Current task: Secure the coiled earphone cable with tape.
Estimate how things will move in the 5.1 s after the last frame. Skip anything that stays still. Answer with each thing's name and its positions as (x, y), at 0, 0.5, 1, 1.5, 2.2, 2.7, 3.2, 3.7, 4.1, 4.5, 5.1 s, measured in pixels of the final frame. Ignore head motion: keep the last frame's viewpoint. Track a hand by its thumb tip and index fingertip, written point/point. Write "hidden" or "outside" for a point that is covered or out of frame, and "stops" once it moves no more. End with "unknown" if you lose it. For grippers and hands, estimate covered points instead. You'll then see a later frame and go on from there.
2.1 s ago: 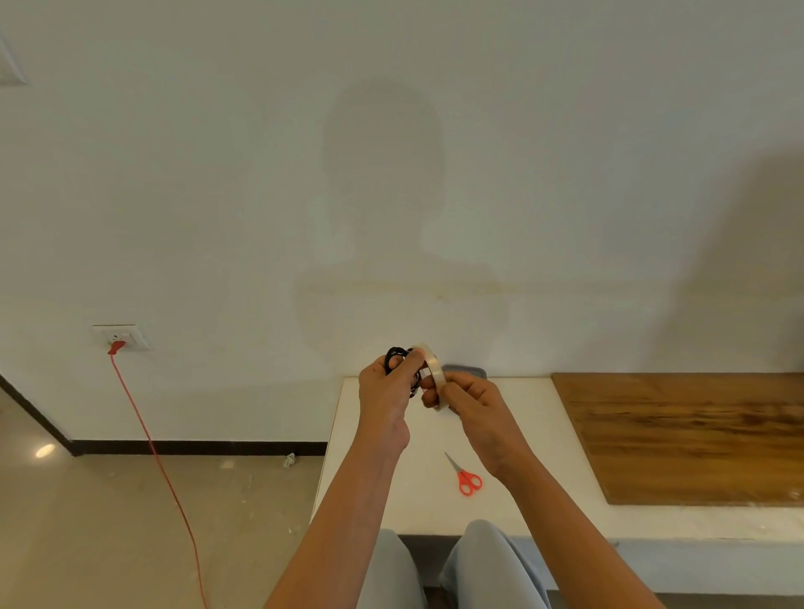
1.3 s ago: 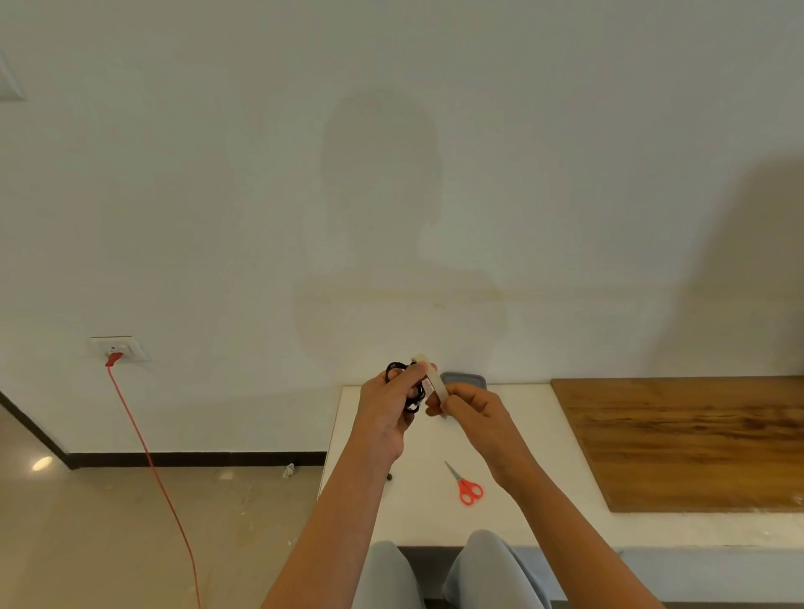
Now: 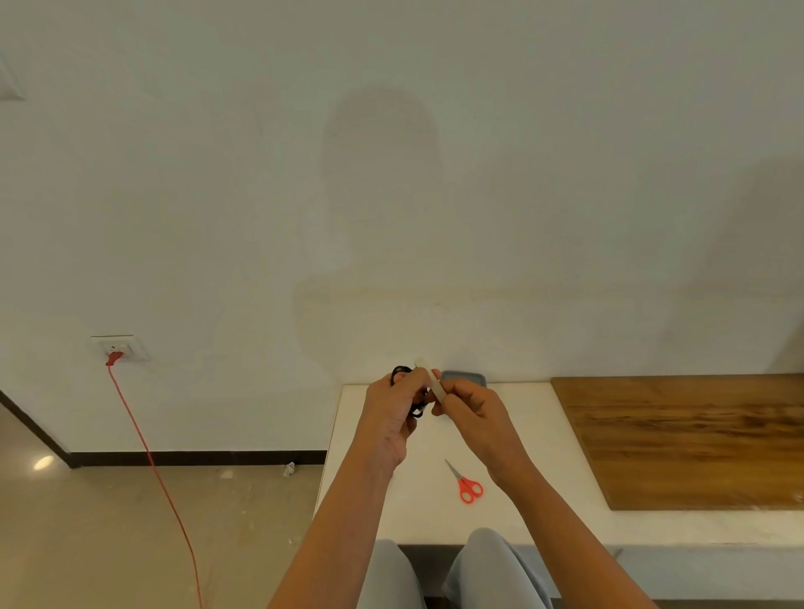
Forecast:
left hand: (430, 379)/(439, 375) (426, 376)/(436, 376) (430, 368)/(435, 375) (417, 357)/(430, 366) (423, 360)/(425, 373) (444, 363)/(440, 382) (424, 355)/(438, 367) (438, 363)/(442, 372) (426, 354)/(438, 365) (434, 351)/(447, 362) (427, 347)/(443, 359)
right hand: (439, 393)/(422, 391) (438, 396)/(423, 389) (439, 394)/(423, 391) (442, 400)/(428, 397) (441, 395)/(428, 396) (445, 373)/(438, 402) (445, 398)/(429, 394) (445, 387)/(432, 387) stops

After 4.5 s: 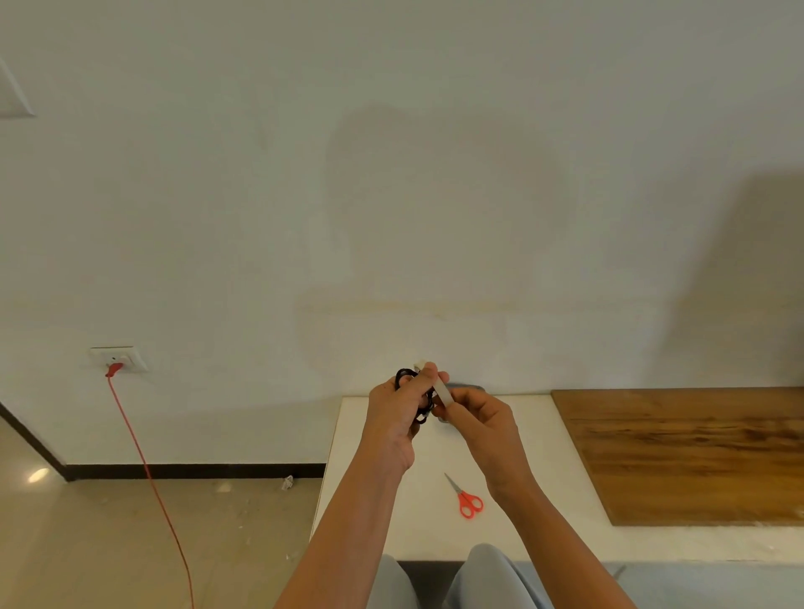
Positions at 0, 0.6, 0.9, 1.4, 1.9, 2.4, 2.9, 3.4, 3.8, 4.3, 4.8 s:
left hand: (433, 364)/(446, 375) (426, 360)/(442, 372) (422, 359)/(438, 370) (422, 358)/(436, 367) (435, 369)/(445, 372) (416, 360)/(432, 366) (411, 357)/(437, 365) (411, 360)/(428, 366) (428, 362)/(440, 377) (414, 360)/(430, 365) (429, 371)/(434, 388)
right hand: (444, 402)/(431, 397) (444, 403)/(433, 401) (443, 403)/(429, 397) (444, 403)/(428, 396) (443, 392)/(431, 387) (442, 403)/(428, 397) (447, 403)/(432, 397) (446, 404)/(434, 396) (436, 390)/(434, 397) (445, 408)/(433, 395) (443, 387)/(448, 373)

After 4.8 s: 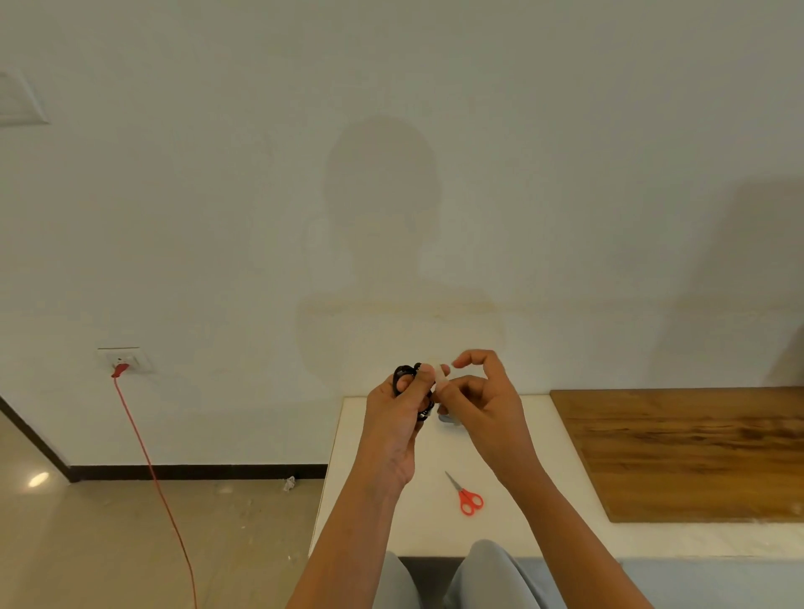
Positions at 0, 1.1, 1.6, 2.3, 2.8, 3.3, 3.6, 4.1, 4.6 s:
coiled black earphones: (412, 387) (407, 379) (414, 352) (429, 350) (445, 349) (454, 361) (401, 350) (395, 332) (404, 339)
roll of clear tape: (438, 382) (436, 379) (442, 352) (432, 321) (443, 310) (451, 322) (445, 313) (434, 327) (450, 339)
left hand: (430, 365)/(434, 382) (428, 352)/(435, 357) (449, 344)/(451, 355) (456, 346)/(449, 343) (466, 365)/(459, 364) (470, 372)/(463, 380) (438, 341)/(425, 372) (432, 308)/(414, 313) (444, 315)/(428, 345)
right hand: (443, 380)/(448, 367) (445, 380)/(442, 357) (451, 365)/(448, 339) (461, 331)/(463, 319) (471, 324)/(458, 324) (470, 321)/(452, 323) (467, 329)/(455, 329) (456, 349)/(444, 353) (455, 336)/(438, 353)

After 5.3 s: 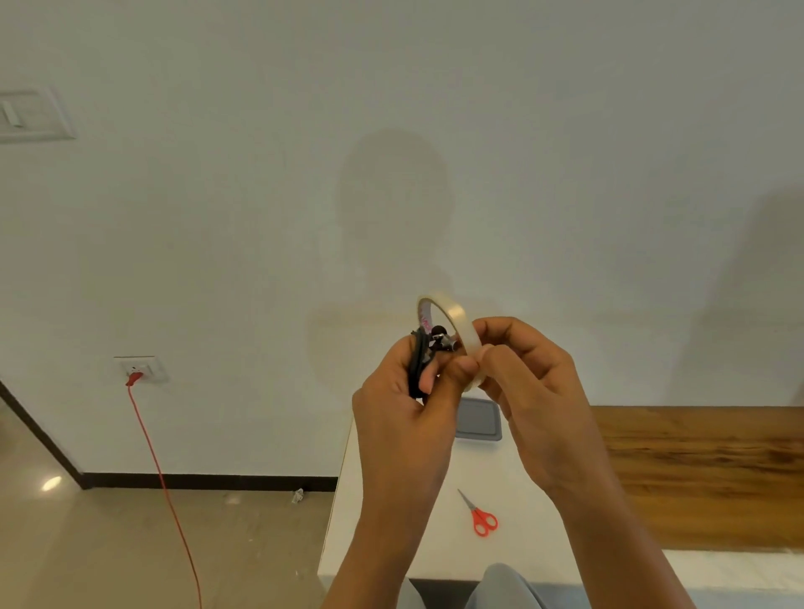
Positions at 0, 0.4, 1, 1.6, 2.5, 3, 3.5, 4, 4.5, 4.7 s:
coiled black earphones: (426, 353) (439, 365) (458, 389) (458, 385) (451, 391) (422, 375) (394, 351) (393, 346) (400, 343) (401, 343)
roll of clear tape: (452, 339) (452, 338) (462, 340) (463, 336) (459, 343) (460, 369) (421, 429) (420, 418) stops
left hand: (476, 350)/(463, 339) (466, 374)/(453, 361) (475, 399)/(468, 414) (487, 395)/(466, 395) (485, 404)/(463, 403) (442, 386)/(444, 389) (394, 367)/(408, 374) (396, 357)/(407, 361) (404, 354)/(413, 358) (406, 354)/(414, 360)
right hand: (476, 352)/(454, 343) (474, 340)/(452, 345) (484, 323)/(462, 329) (483, 331)/(459, 324) (479, 333)/(460, 331) (463, 348)/(463, 344) (449, 412)/(427, 420) (442, 407)/(430, 412) (438, 399)/(442, 409) (438, 400)/(438, 410)

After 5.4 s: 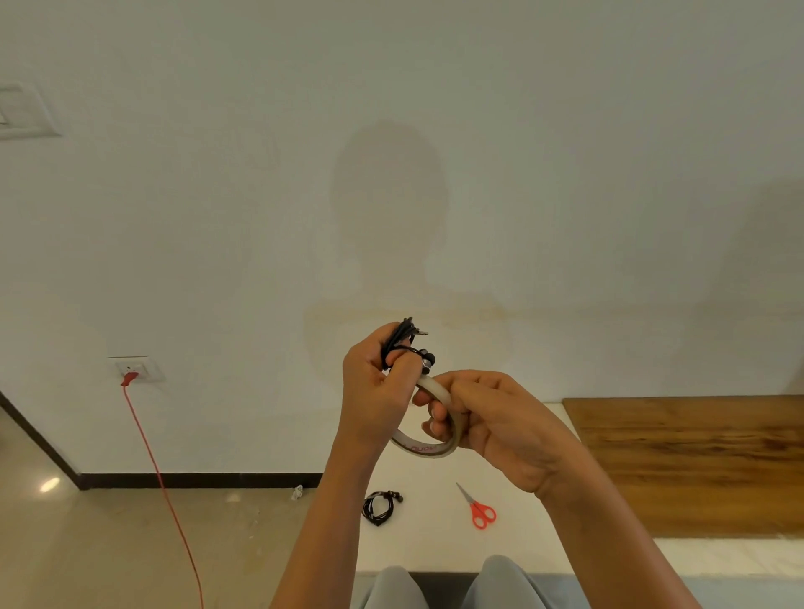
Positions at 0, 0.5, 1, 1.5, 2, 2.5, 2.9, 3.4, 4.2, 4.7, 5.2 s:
coiled black earphones: (404, 344) (403, 345) (399, 342) (402, 345) (397, 346) (400, 350) (401, 350) (399, 353) (404, 376) (403, 386) (388, 403)
roll of clear tape: (425, 416) (424, 416) (427, 415) (427, 415) (426, 415) (432, 419) (431, 420) (429, 419) (426, 434) (421, 438) (407, 426)
left hand: (408, 354)/(398, 371) (410, 358)/(405, 373) (410, 354)/(409, 366) (409, 361)/(412, 369) (404, 360)/(415, 359) (408, 366)/(411, 375) (407, 364)/(409, 378) (405, 364)/(409, 378) (412, 382)/(409, 387) (404, 391)/(406, 395) (384, 400)/(384, 403)
right hand: (443, 394)/(413, 402) (446, 394)/(411, 396) (447, 394)/(413, 389) (443, 405)/(412, 393) (446, 397)/(416, 392) (448, 394)/(418, 395) (453, 408)/(419, 396) (462, 405)/(429, 393) (455, 397)/(449, 397) (449, 394)/(446, 400) (460, 406)/(460, 408)

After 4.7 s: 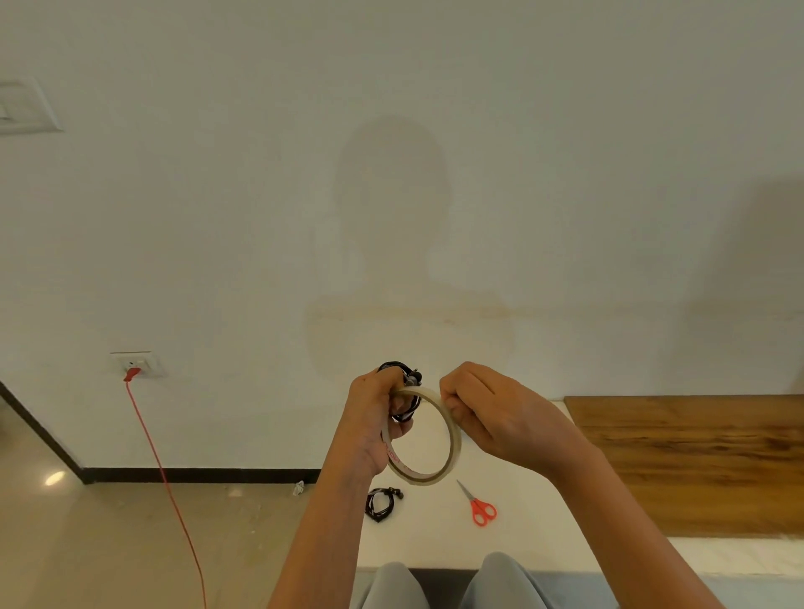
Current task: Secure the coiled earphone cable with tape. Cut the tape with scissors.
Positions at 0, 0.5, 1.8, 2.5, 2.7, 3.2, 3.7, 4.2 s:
coiled black earphones: (403, 383) (388, 400) (425, 422) (422, 421) (423, 423) (415, 437) (405, 449) (408, 463)
roll of clear tape: (421, 436) (407, 424) (428, 474) (437, 468) (440, 467) (431, 478) (441, 501) (440, 524)
left hand: (404, 388)/(407, 393) (385, 398)/(385, 400) (459, 448)/(435, 424) (444, 434)/(428, 423) (441, 438)/(428, 427) (438, 445)/(428, 441) (423, 457)/(412, 458) (423, 471)/(415, 472)
right hand: (450, 392)/(447, 398) (461, 404)/(460, 406) (434, 427)/(440, 427) (434, 425)/(438, 425) (433, 423)/(438, 424) (435, 491)/(428, 453) (432, 495)/(421, 486) (432, 507)/(431, 501)

